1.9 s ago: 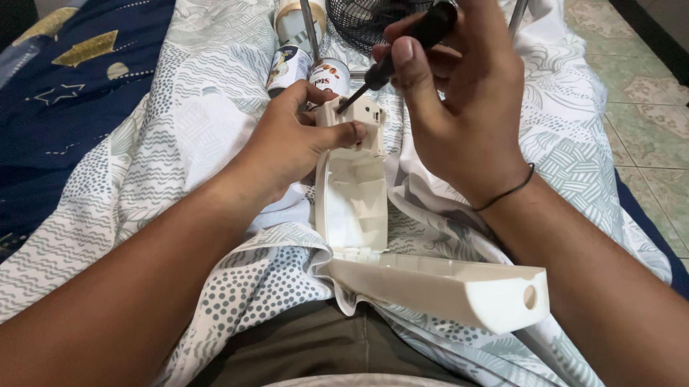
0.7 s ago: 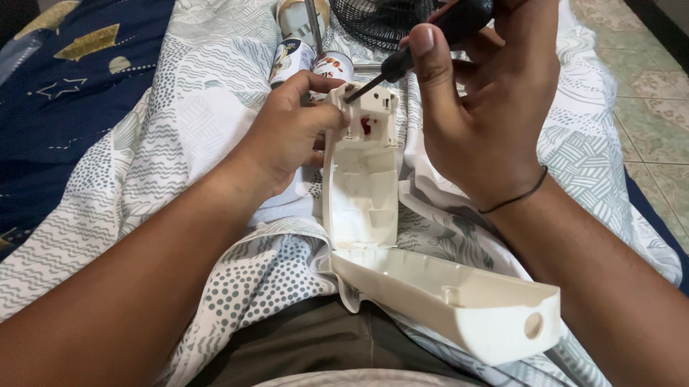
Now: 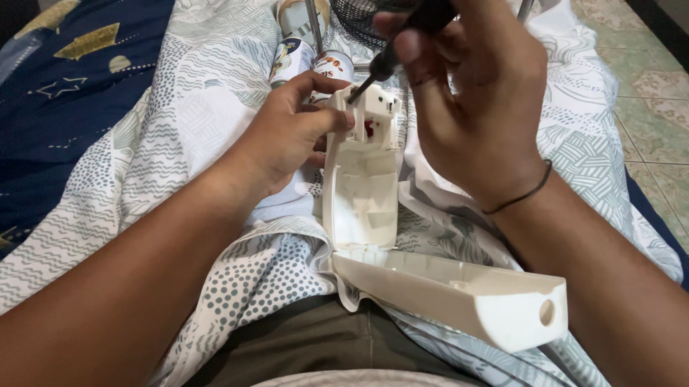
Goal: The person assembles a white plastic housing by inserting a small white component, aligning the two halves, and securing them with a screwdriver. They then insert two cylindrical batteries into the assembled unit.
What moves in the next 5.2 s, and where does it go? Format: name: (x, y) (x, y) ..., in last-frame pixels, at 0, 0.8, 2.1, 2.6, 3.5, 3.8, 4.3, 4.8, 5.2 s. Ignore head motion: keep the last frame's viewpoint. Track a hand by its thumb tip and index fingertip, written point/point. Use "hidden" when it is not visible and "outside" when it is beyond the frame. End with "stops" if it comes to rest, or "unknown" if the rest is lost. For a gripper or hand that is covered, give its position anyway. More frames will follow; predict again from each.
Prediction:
white hinged plastic dispenser housing: (364, 204) (361, 209) (364, 209) (365, 210) (365, 205) (363, 197) (363, 198) (345, 193) (326, 191)
black-handled screwdriver: (393, 52) (409, 57) (417, 66) (410, 57) (469, 48) (509, 129) (449, 152) (462, 167) (434, 178)
left hand: (347, 119)/(347, 93) (348, 124)/(346, 94) (355, 128)/(361, 94) (358, 128)/(364, 95) (348, 125)/(356, 92) (334, 113)/(343, 85) (343, 119)/(349, 73) (359, 101)/(343, 57) (355, 96)/(359, 110)
right hand: (386, 31)/(415, 11) (401, 35)/(445, 3) (422, 35)/(440, 31) (394, 45)/(434, 2) outside (459, 66)/(458, 73) (395, 134)/(399, 145) (406, 130)/(398, 144) (377, 153)/(374, 163)

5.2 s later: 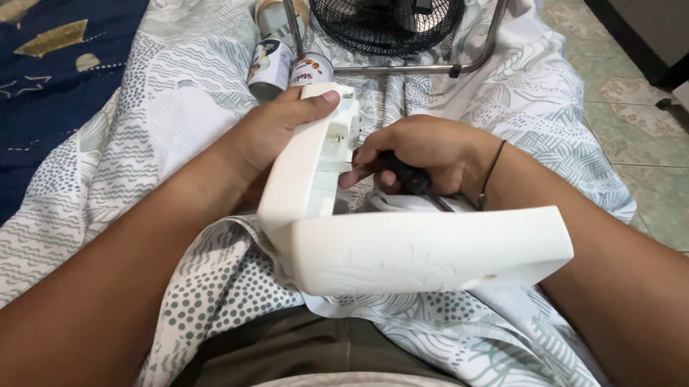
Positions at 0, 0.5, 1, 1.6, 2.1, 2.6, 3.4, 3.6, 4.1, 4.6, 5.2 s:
white hinged plastic dispenser housing: (307, 193) (283, 169) (300, 181) (332, 210) (343, 191) (341, 179) (334, 195) (333, 196) (331, 195) (330, 192) (336, 202)
black-handled screwdriver: (415, 180) (387, 182) (401, 137) (424, 162) (424, 167) (419, 165) (423, 163) (423, 164) (415, 172) (404, 168) (408, 175)
left hand: (334, 97)/(339, 112) (319, 64)/(343, 97) (248, 60)/(320, 75) (297, 80)/(348, 91) (322, 124)/(362, 113) (324, 121)/(327, 105) (316, 90)/(347, 108) (328, 97)/(340, 105) (325, 90)/(343, 103) (327, 87)/(329, 100) (322, 82)/(332, 93)
right hand: (358, 155)/(355, 165) (342, 148)/(325, 168) (378, 115)/(363, 123) (387, 113)/(377, 116) (386, 118)/(380, 116) (380, 124)/(375, 122) (381, 113)/(376, 110) (382, 116)/(374, 110) (366, 125)/(360, 123) (361, 138)/(354, 139) (363, 137)/(362, 142)

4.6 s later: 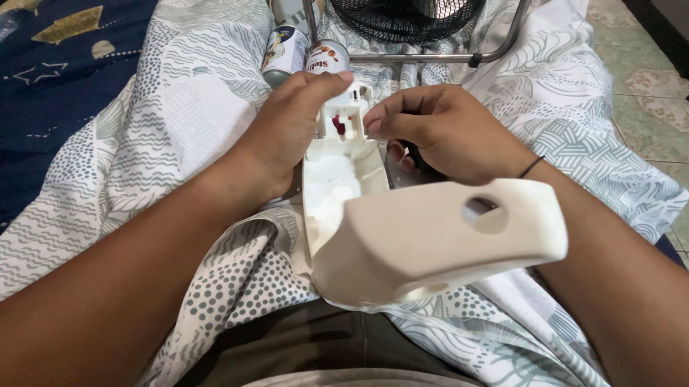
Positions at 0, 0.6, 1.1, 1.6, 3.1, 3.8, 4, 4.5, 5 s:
white hinged plastic dispenser housing: (342, 185) (348, 196) (350, 199) (355, 197) (347, 176) (315, 168) (323, 169) (330, 177) (348, 189)
black-handled screwdriver: (420, 161) (423, 168) (430, 173) (439, 165) (498, 41) hidden hidden hidden (437, 58)
left hand: (342, 76)/(342, 90) (337, 71)/(346, 82) (344, 77)/(367, 107) (339, 70)/(363, 100) (332, 80)/(367, 103) (326, 91)/(359, 109) (323, 88)/(356, 104) (328, 87)/(357, 102) (331, 87)/(356, 99)
right hand: (375, 129)/(368, 130) (378, 129)/(376, 134) (384, 125)/(380, 132) (396, 122)/(395, 116) (506, 7)/(498, 14) (480, 11)/(460, 29) (475, 19)/(467, 38) (456, 9)/(473, 14) (465, 8)/outside

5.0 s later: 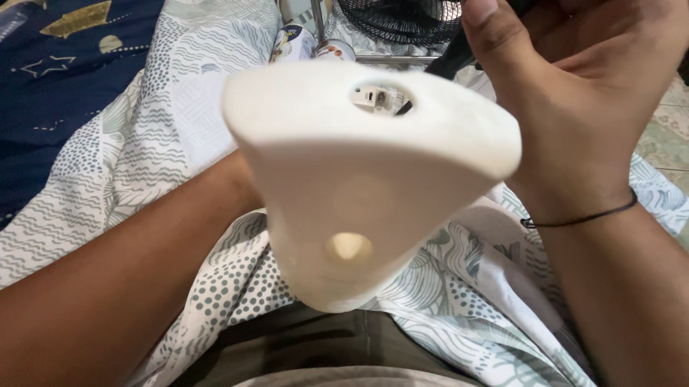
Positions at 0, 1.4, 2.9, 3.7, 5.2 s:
white hinged plastic dispenser housing: (355, 188) (358, 184) (359, 184) (357, 187) (394, 138)
black-handled screwdriver: (452, 59) (439, 58) (433, 59) (429, 62) hidden
left hand: (342, 86)/(366, 99) (313, 61)/(363, 73) (314, 60)/(356, 76) (317, 62)/(357, 81) (286, 50)/(316, 57)
right hand: (483, 10)/(509, 0) (482, 35)/outside (473, 34)/outside (468, 33)/outside (483, 41)/(503, 28)

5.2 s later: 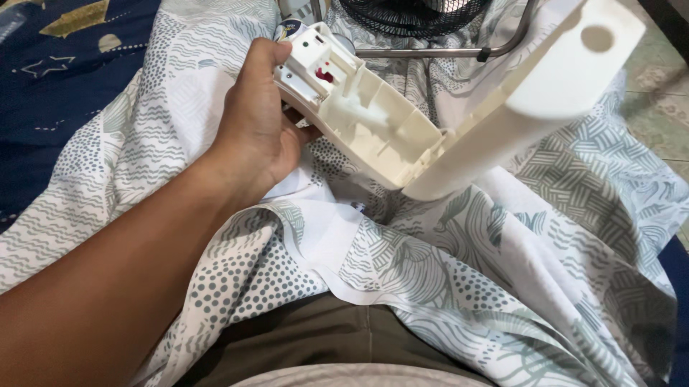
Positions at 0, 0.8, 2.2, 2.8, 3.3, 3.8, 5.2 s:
white hinged plastic dispenser housing: (393, 134) (411, 134) (350, 55) (347, 56) (366, 63) (374, 70) (372, 67)
black-handled screwdriver: hidden (589, 123) (392, 134) (391, 140) (415, 108) (402, 122) (409, 104)
left hand: (280, 46)/(313, 52) (376, 192)/(386, 159) (354, 115)/(348, 73) (354, 112)/(350, 82) (367, 125)/(368, 88) (371, 149)/(378, 113) (364, 131)/(365, 92)
right hand: (482, 32)/(502, 18) (528, 39)/(541, 55) (360, 144)/(356, 104) (362, 148)/(358, 115) (381, 120)/(375, 106) (384, 145)/(381, 132) (373, 112)/(392, 105)

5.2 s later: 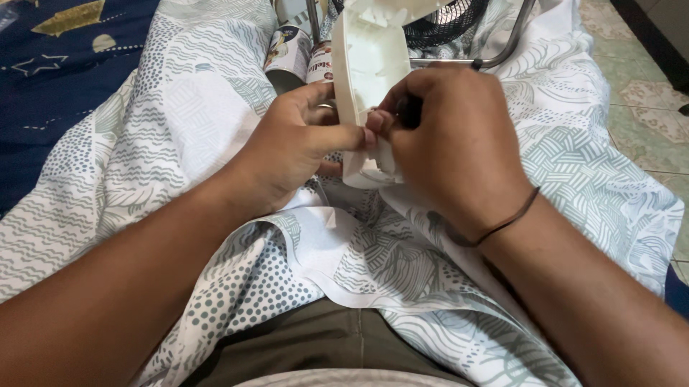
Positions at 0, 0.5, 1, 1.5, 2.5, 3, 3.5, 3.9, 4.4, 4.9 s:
white hinged plastic dispenser housing: (374, 73) (377, 81) (349, 64) (328, 51) (397, 112) (394, 146) (393, 148) (392, 144) (388, 141) (386, 133)
black-handled screwdriver: (409, 111) (502, 92) (461, 42) (444, 120) (506, 45) (491, 89) (467, 87) (487, 167) (467, 180) (460, 179)
left hand: (365, 135)/(365, 98) (355, 122)/(359, 107) (352, 114)/(336, 83) (340, 97)/(314, 69) (372, 130)/(387, 101) (382, 172)/(387, 156) (375, 164)/(388, 172) (385, 167)/(382, 166) (383, 166)/(381, 162) (377, 158)/(382, 153)
right hand: (373, 117)/(393, 111) (450, 66)/(444, 24) (531, 15)/(521, 4) (443, 102)/(500, 109) (580, 7)/(539, 13) (524, 15)/(514, 34) (495, 27)/(507, 27) (457, 153)/(523, 120) (426, 161)/(486, 132) (423, 161)/(478, 140)

